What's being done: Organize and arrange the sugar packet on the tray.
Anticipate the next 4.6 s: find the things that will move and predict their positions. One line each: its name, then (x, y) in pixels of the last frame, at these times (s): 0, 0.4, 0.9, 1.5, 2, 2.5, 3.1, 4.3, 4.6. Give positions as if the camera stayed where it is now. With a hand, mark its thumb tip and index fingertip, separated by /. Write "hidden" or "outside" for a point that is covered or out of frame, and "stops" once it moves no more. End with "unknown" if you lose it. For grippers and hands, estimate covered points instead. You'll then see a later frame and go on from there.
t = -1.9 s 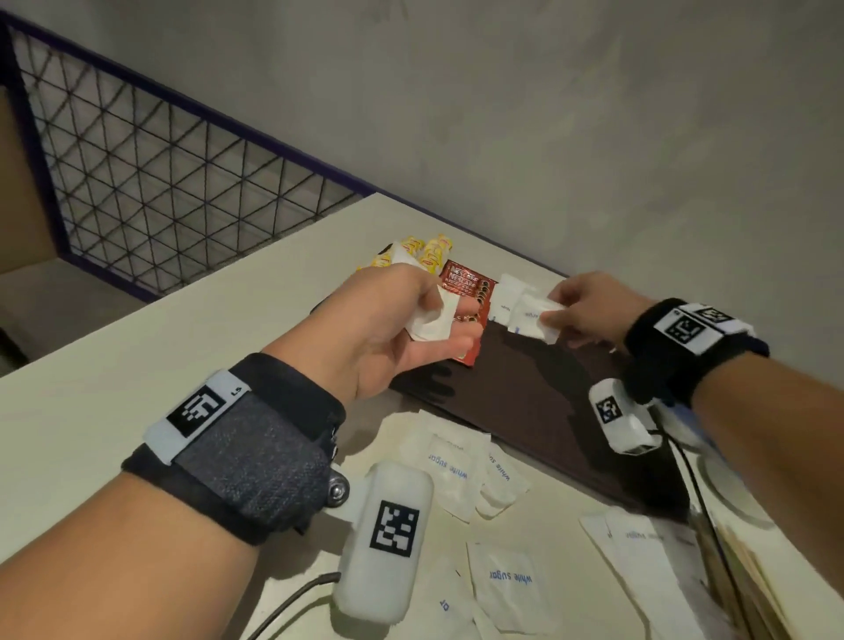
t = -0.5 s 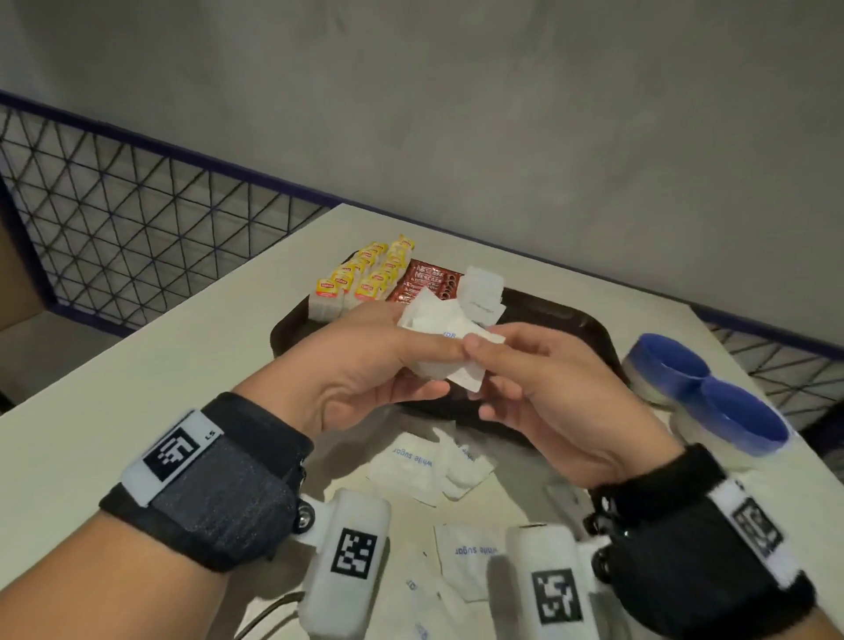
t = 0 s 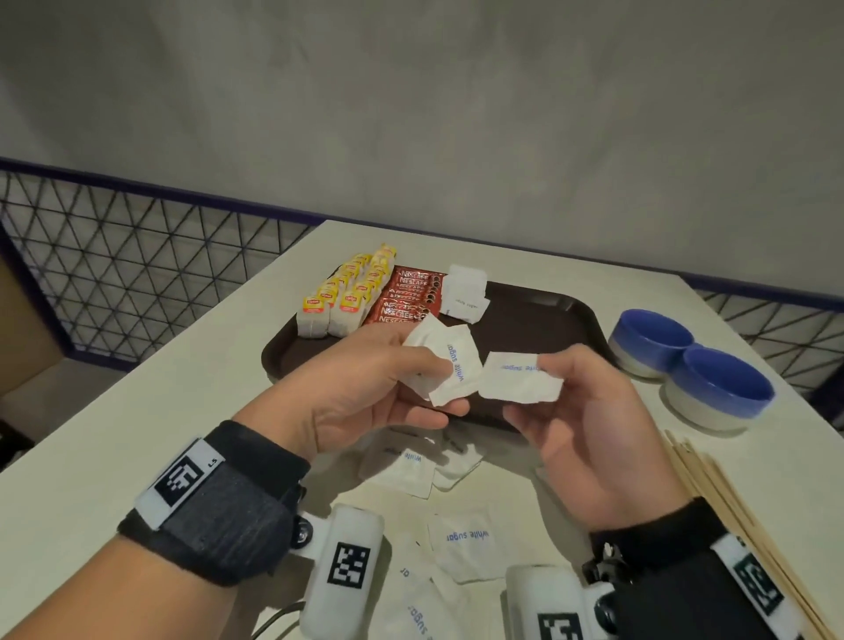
small bunch of white sugar packets: (443, 356) (443, 352) (440, 352) (432, 347) (435, 349) (442, 360) (443, 364) (388, 342) (389, 343)
white sugar packet: (518, 379) (566, 406) (487, 384) (470, 380) (521, 358) (506, 360) (498, 363) (469, 315) (465, 313)
left hand: (454, 368)/(462, 348) (463, 358)/(468, 351) (467, 367)/(470, 345) (446, 328)/(471, 328) (451, 346)/(460, 330) (462, 358)/(477, 341) (471, 377)/(487, 343) (402, 316)/(411, 309) (401, 321)/(408, 314)
right hand: (535, 368)/(514, 363) (565, 358)/(559, 372) (493, 369)/(471, 350) (476, 393)/(475, 370) (530, 356)/(533, 331) (505, 369)/(505, 349) (504, 365)/(496, 365) (475, 319)/(488, 315) (463, 329)/(482, 308)

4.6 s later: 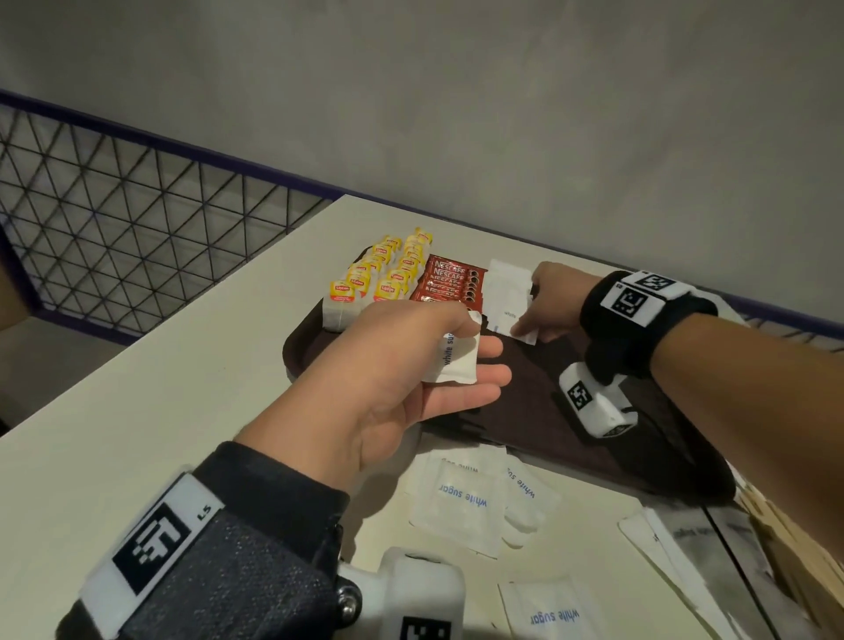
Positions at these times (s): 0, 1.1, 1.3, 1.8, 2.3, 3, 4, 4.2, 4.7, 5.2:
small bunch of white sugar packets: (455, 354) (474, 315) (491, 314) (488, 269) (516, 268) (506, 314) (542, 351) stops
large bunch of white sugar packets: (472, 496) (472, 496) (472, 496) (472, 496) (472, 496) (472, 496) (482, 499) (494, 507) (489, 532) (548, 611)
left hand: (476, 328)/(480, 318) (468, 311)/(472, 279) (495, 294)/(465, 286) (455, 227)/(479, 278) (445, 268)/(441, 276) (454, 282)/(454, 289) (461, 562)/(452, 498) (470, 573)/(462, 479) (490, 584)/(485, 470) outside
right hand: (509, 335)/(529, 313) (489, 330)/(469, 318) (468, 345)/(456, 322) (502, 303)/(513, 283) (533, 289)/(528, 274) (510, 338)/(532, 295) (535, 565)/(534, 515) (530, 552)/(525, 535) (508, 572)/(501, 538) outside/(546, 552)

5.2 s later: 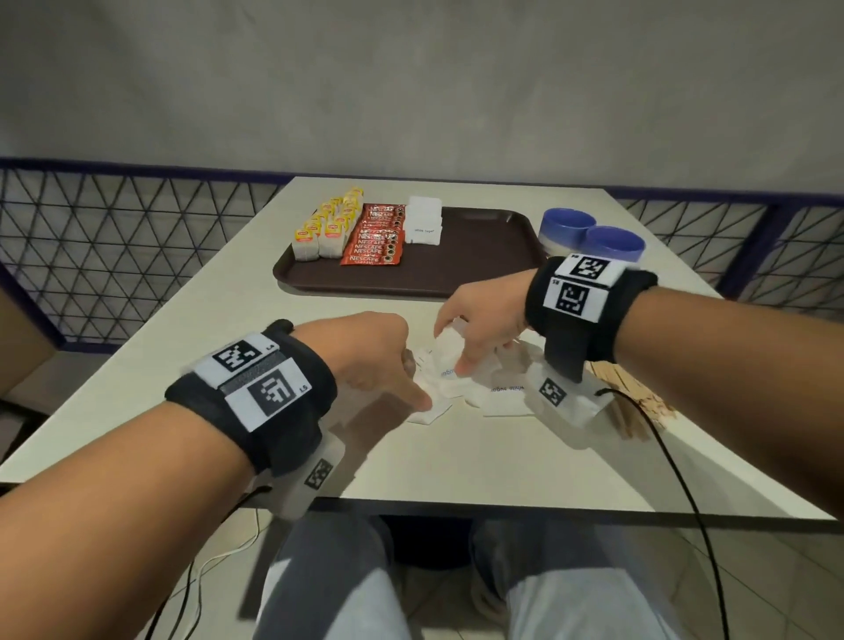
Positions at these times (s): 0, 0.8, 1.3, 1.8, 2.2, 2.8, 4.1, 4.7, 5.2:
large bunch of white sugar packets: (446, 363) (524, 368) (500, 395) (423, 287) (400, 250) (382, 236) (360, 230) (361, 246) (369, 251)
white sugar packet: (425, 400) (408, 386) (404, 362) hidden hidden hidden hidden hidden hidden
left hand: (435, 404)/(398, 376) (425, 395)/(412, 366) (405, 361)/(420, 342) (404, 214)/(462, 263) (395, 216)/(417, 225) (411, 242)/(412, 218) (390, 224)/(389, 217) (379, 230)/(377, 229) (387, 237)/(386, 235)
right hand: (453, 374)/(439, 333) (531, 382)/(500, 350) (511, 415)/(494, 368) (416, 285)/(410, 271) (388, 253)/(403, 240) (402, 226)/(408, 221) (407, 207)/(405, 206) (443, 235)/(440, 227) (427, 250)/(440, 245)

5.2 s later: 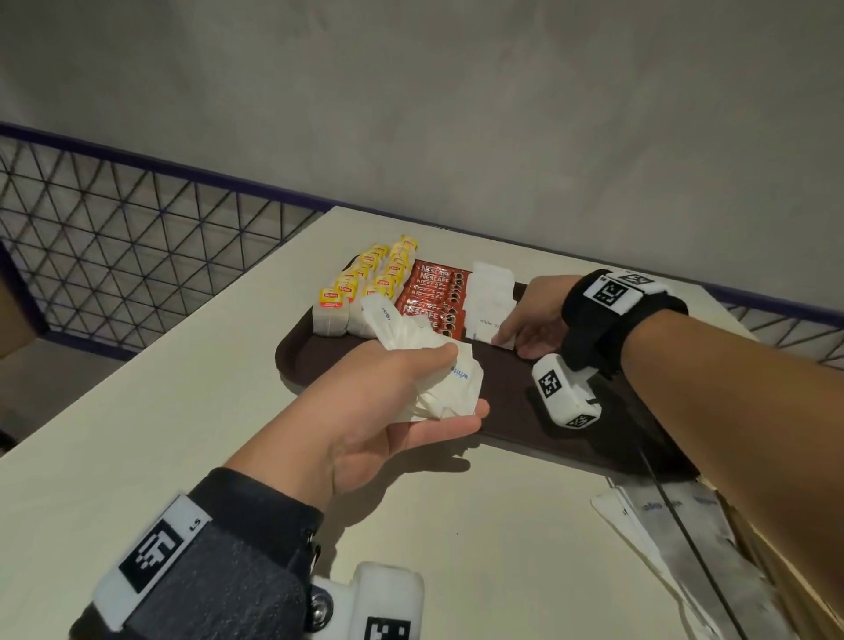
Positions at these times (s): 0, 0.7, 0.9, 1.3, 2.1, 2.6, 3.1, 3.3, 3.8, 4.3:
white sugar packet: hidden (477, 369) (488, 388) (520, 309) (489, 333) (492, 333) (497, 331) (497, 331) hidden hidden
white sugar packet: hidden hidden hidden hidden hidden (471, 359) (513, 313) (493, 306) (487, 336) (491, 335)
left hand: (464, 352)/(456, 338) (457, 347)/(456, 321) (476, 358)/(483, 338) (467, 371)/(458, 347) (461, 354)/(463, 336) (462, 333)/(466, 327) (452, 328)/(463, 338) (442, 327)/(456, 337) (441, 325)/(459, 336) (429, 317)/(466, 338)
right hand: (494, 346)/(510, 338) (470, 331)/(467, 339) (492, 388)/(494, 387) (522, 307)/(536, 303) (488, 347)/(512, 334) (459, 341)/(465, 350) (528, 315)/(534, 308) (521, 304)/(515, 301) (479, 342)/(499, 335) (476, 303)/(480, 305)

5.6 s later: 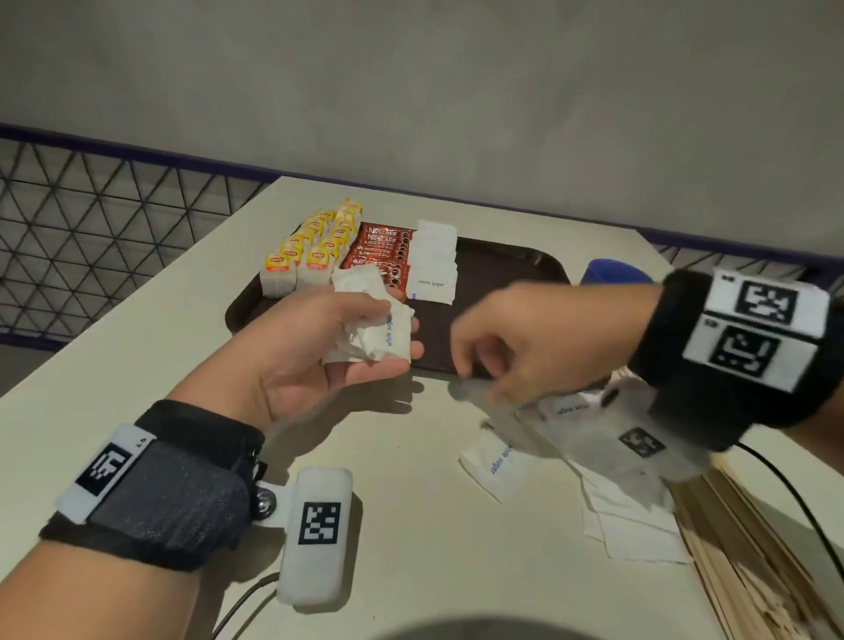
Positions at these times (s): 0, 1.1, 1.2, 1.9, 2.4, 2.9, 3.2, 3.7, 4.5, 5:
large bunch of white sugar packets: (372, 321) (359, 309) (362, 312) (369, 312) (361, 299) (382, 323) (381, 321) (365, 314) (383, 317) (373, 319)
white sugar packet: (496, 462) (441, 281) (438, 290) (434, 288) (432, 288) (429, 288) (429, 288) hidden hidden hidden
white sugar packet: hidden hidden hidden hidden (400, 308) (502, 326) (513, 338) (442, 344) (440, 312) (435, 313)
left hand: (390, 312)/(406, 297) (369, 286)/(374, 280) (373, 290)/(381, 282) (379, 285)/(381, 278) (396, 283)/(386, 274) (395, 320)/(404, 299) (405, 308)/(396, 289) (418, 309)/(403, 291) (420, 270)/(425, 285) (412, 310)/(405, 286)
right hand: (472, 397)/(455, 370) (447, 285)/(453, 283) (444, 285)/(456, 287) (424, 296)/(458, 287) (406, 287)/(398, 303) (494, 312)/(464, 313) (496, 316)/(493, 314) (449, 307)/(437, 313) (437, 321)/(452, 290) (451, 314)/(460, 278)

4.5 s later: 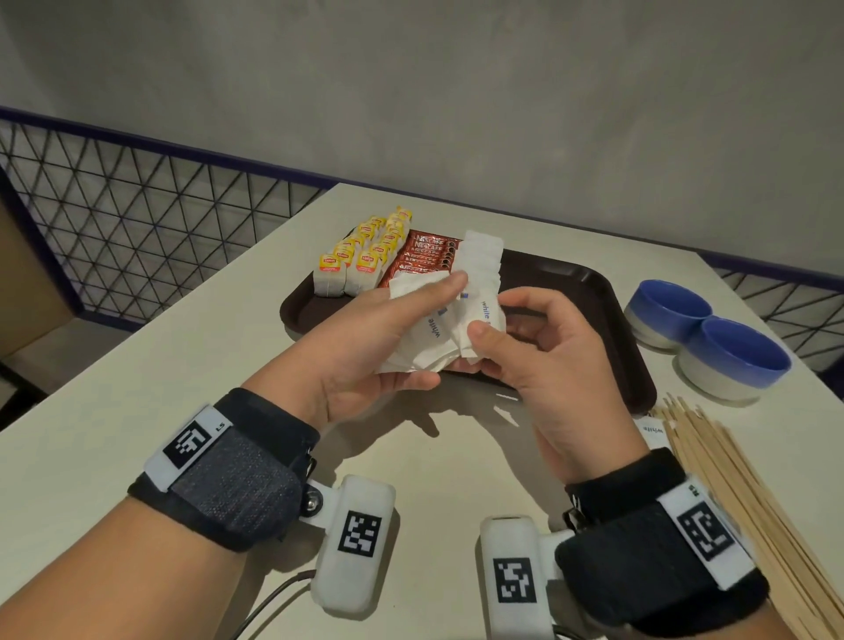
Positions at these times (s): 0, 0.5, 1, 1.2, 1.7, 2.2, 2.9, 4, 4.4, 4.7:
large bunch of white sugar packets: (425, 321) (415, 322) (393, 317) (387, 309) (384, 306) (389, 307) (408, 308) (388, 298) (374, 301) (375, 300)
white sugar packet: (480, 321) (475, 321) (499, 249) (495, 291) (472, 311) (469, 304) (476, 302) hidden hidden hidden
white sugar packet: hidden hidden hidden hidden hidden hidden hidden (446, 288) (474, 313) (469, 310)
left hand: (464, 278)/(467, 293) (453, 316)/(447, 293) (424, 281)/(430, 292) (417, 274)/(422, 285) (408, 267)/(410, 275) (411, 267)/(410, 274) (417, 279)/(418, 273) (421, 275)/(405, 261) (380, 248)/(395, 258) (382, 247)/(398, 258)
right hand: (476, 328)/(494, 300) (491, 323)/(502, 289) (513, 259)/(522, 248) (507, 296)/(512, 283) (476, 322)/(481, 308) (471, 322)/(482, 285) (477, 310)/(496, 274) (449, 294)/(442, 271) (489, 318)/(487, 308) (469, 310)/(478, 303)

